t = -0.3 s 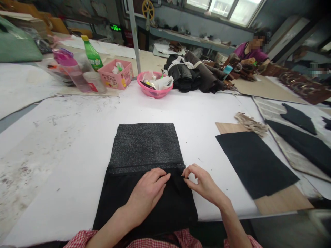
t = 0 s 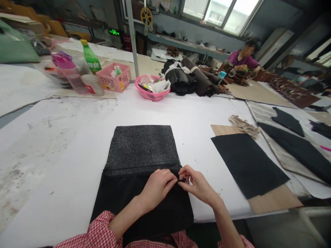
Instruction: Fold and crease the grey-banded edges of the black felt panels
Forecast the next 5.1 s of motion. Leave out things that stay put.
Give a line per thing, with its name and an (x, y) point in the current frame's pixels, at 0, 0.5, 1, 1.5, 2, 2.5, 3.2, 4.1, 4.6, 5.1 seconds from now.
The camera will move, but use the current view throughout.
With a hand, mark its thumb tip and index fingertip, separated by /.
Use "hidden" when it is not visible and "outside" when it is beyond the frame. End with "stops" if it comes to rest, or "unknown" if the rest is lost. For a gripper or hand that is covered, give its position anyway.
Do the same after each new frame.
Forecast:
black felt panel: (144, 205) (142, 207) (142, 209) (141, 212) (141, 212) (141, 212) (140, 213) (146, 215) (144, 212) (144, 211)
left hand: (177, 180)/(177, 184) (170, 182)/(172, 185) (168, 185)/(172, 186) (168, 189)/(171, 190) (168, 190)/(170, 191) (168, 190)/(170, 191) (167, 191)/(170, 192) (135, 190)/(139, 188) (101, 192)/(103, 194) (98, 195)/(95, 203)
right hand: (182, 183)/(180, 176) (180, 188)/(180, 180) (177, 180)/(173, 178) (173, 186)/(173, 186) (191, 180)/(191, 177) (174, 187)/(172, 185) (185, 184)/(181, 179) (184, 179)/(184, 183) (187, 174)/(184, 177) (183, 174)/(180, 174)

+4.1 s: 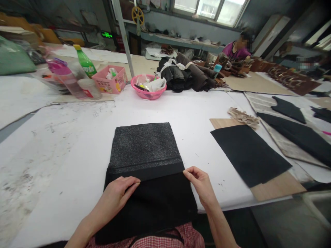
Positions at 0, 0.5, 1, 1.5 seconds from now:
left hand: (138, 185)/(142, 184) (106, 189)/(108, 191) (103, 192)/(101, 200) (102, 192)/(105, 191)
right hand: (184, 171)/(185, 175) (187, 167)/(184, 170) (184, 167)/(181, 168) (180, 169)/(181, 171)

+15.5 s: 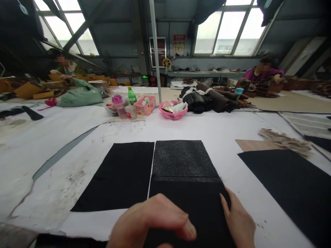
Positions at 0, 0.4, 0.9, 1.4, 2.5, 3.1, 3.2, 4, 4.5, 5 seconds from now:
black felt panel: (190, 214) (190, 218) (191, 236) (194, 229) (190, 219) (190, 219) (190, 220) (190, 217) (189, 215) (187, 216)
left hand: (168, 245)/(176, 215) outside/(169, 232) outside (165, 236)/(178, 227) (169, 229)/(171, 228) (159, 209)/(162, 203) (158, 207)/(162, 200) (159, 198)/(157, 198) stops
right hand: (224, 196)/(226, 189) (224, 200)/(227, 192) (230, 217)/(239, 203) (217, 246)/(199, 218) (168, 194)/(165, 190) (168, 194)/(166, 191) (168, 195)/(166, 191) (170, 196)/(166, 200) (198, 194)/(200, 186) (204, 188)/(203, 182)

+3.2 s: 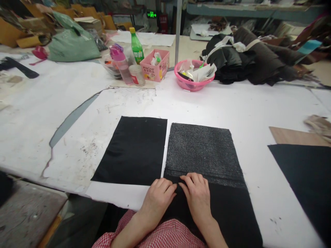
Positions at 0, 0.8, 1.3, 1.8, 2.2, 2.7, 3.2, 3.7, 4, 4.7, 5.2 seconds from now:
black felt panel: (208, 215) (208, 212) (205, 207) (204, 210) (208, 213) (209, 214) (208, 212) (207, 211) stops
left hand: (173, 192)/(177, 187) (173, 183)/(172, 184) (173, 183)/(170, 184) (174, 184)/(171, 183) (173, 185)/(170, 181) (168, 181)/(165, 174) (168, 177)/(170, 178) (166, 180)/(170, 178) stops
right hand: (183, 182)/(181, 179) (186, 186)/(182, 189) (217, 188)/(220, 180) (228, 187)/(227, 180) (181, 182)/(178, 181) (180, 182)/(178, 180) (182, 180)/(176, 178) (183, 180)/(175, 177) (183, 180)/(175, 178) stops

